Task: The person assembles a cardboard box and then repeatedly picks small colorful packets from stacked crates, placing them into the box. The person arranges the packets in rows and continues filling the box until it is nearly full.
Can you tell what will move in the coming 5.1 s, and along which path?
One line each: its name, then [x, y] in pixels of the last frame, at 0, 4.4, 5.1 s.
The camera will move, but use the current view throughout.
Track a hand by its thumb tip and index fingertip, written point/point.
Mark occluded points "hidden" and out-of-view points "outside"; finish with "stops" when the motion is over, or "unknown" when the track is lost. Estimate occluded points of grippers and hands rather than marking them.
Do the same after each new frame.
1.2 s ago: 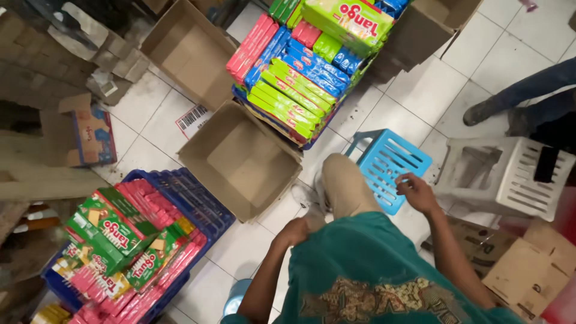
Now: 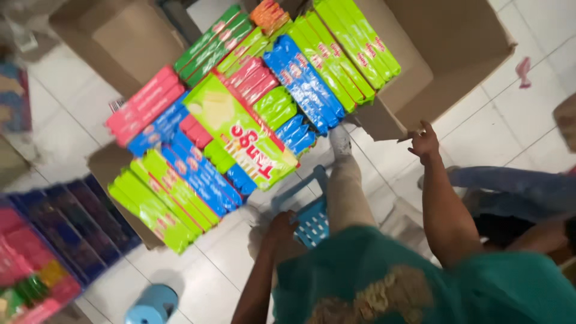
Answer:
large open cardboard box: [434, 59] [353, 191] [336, 202]
left hand: [305, 222]/[300, 215] [285, 238]/[280, 233] [273, 244]/[255, 236]
right hand: [412, 131]/[421, 120] [428, 163]/[429, 156] [406, 204]/[405, 186]

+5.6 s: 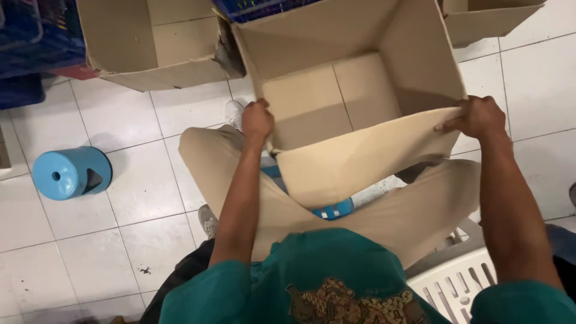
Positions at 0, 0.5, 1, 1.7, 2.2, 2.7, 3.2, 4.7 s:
large open cardboard box: [351, 95] [362, 97] [358, 98] [357, 85] [355, 73] [352, 84] [366, 67] [398, 79]
left hand: [265, 115]/[271, 104] [288, 124]/[281, 95] [307, 191]/[338, 160] [313, 143]/[305, 133] [299, 137]/[292, 144] [311, 147]/[308, 146] [317, 137]/[310, 133] [369, 148]/[348, 128]
right hand: [435, 133]/[459, 118] [442, 126]/[454, 98] [439, 135]/[477, 136] [489, 107]/[496, 102] [413, 92]/[456, 73] [482, 98]/[473, 101] [357, 172]/[362, 160] [357, 179]/[361, 170]

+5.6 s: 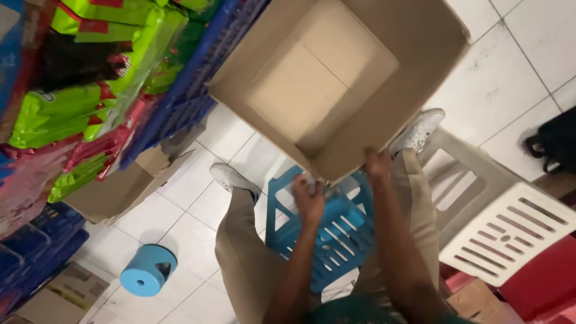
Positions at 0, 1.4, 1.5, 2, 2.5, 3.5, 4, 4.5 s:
large open cardboard box: [337, 81] [346, 36] stops
bunch of lime-green Tango wafer packets: hidden hidden hidden hidden [184, 175] [309, 78] [271, 83] [275, 73]
left hand: [323, 180]/[307, 175] [229, 168]/[227, 174] [142, 191]/[143, 204] unknown
right hand: [365, 143]/[377, 142] [340, 172]/[342, 149] [344, 173]/[343, 150] [338, 167]/[337, 140] [359, 231]/[336, 130] [300, 96]/[314, 71] [267, 91]/[272, 64] [272, 98]/[271, 82]

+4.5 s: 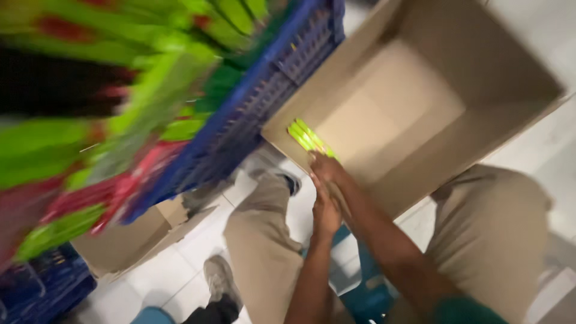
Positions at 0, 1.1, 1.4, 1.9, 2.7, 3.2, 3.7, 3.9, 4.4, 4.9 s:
bunch of lime-green Tango wafer packets: hidden outside outside outside [334, 180] [316, 123] [306, 136] [306, 133] [314, 134] [314, 134]
left hand: [334, 198]/[310, 170] outside outside outside [256, 254]/[238, 231] [322, 205]/[315, 185] [312, 194]/[311, 182] [322, 209]/[318, 189] [324, 199]/[322, 187] [300, 216]/[301, 196]
right hand: [303, 163]/[304, 147] [252, 288]/[239, 262] [266, 263]/[251, 241] [217, 308]/[205, 265] [330, 192]/[346, 143] [315, 145]/[317, 114] [304, 146]/[303, 119] [305, 150]/[320, 125] [311, 152]/[331, 128] [289, 174]/[287, 159]

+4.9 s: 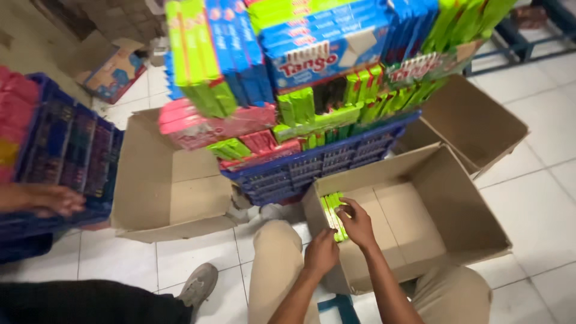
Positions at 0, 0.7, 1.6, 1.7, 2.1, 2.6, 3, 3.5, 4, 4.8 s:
bunch of lime-green Tango wafer packets: [196, 56] [203, 58] [161, 130] [181, 177] [325, 234] [391, 227] [374, 207] [357, 197] [358, 206] [354, 206]
left hand: [335, 244]/[340, 231] [199, 41]/[199, 31] [150, 161]/[115, 130] [168, 223]/[134, 182] [310, 271]/[285, 223] [334, 244]/[334, 226] [334, 244]/[332, 230] [332, 244]/[332, 230] [334, 245]/[334, 231] [335, 236]/[342, 217]
right hand: [338, 212]/[340, 202] [344, 238]/[343, 225] [332, 241]/[331, 220] [320, 248]/[317, 220] [343, 251]/[337, 219] [379, 222]/[406, 214] [366, 219]/[382, 205] [354, 206]/[368, 193] [354, 216]/[371, 211] [348, 224]/[357, 214]

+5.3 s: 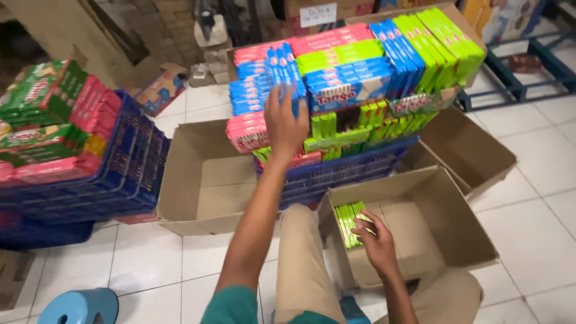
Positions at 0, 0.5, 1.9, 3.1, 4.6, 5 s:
bunch of blue Tango wafer packets: [284, 72] [277, 83] [405, 230] [384, 210] [377, 214] [377, 214]
left hand: [303, 106]/[297, 89] [292, 78]/[267, 69] [351, 238]/[352, 221] [337, 248]/[340, 234] [342, 105]/[348, 70] [341, 104]/[358, 79]
right hand: [358, 229]/[362, 214] [373, 219]/[373, 208] [398, 233]/[424, 229] [371, 220]/[381, 209] [377, 230]/[382, 212] [378, 231]/[383, 215]

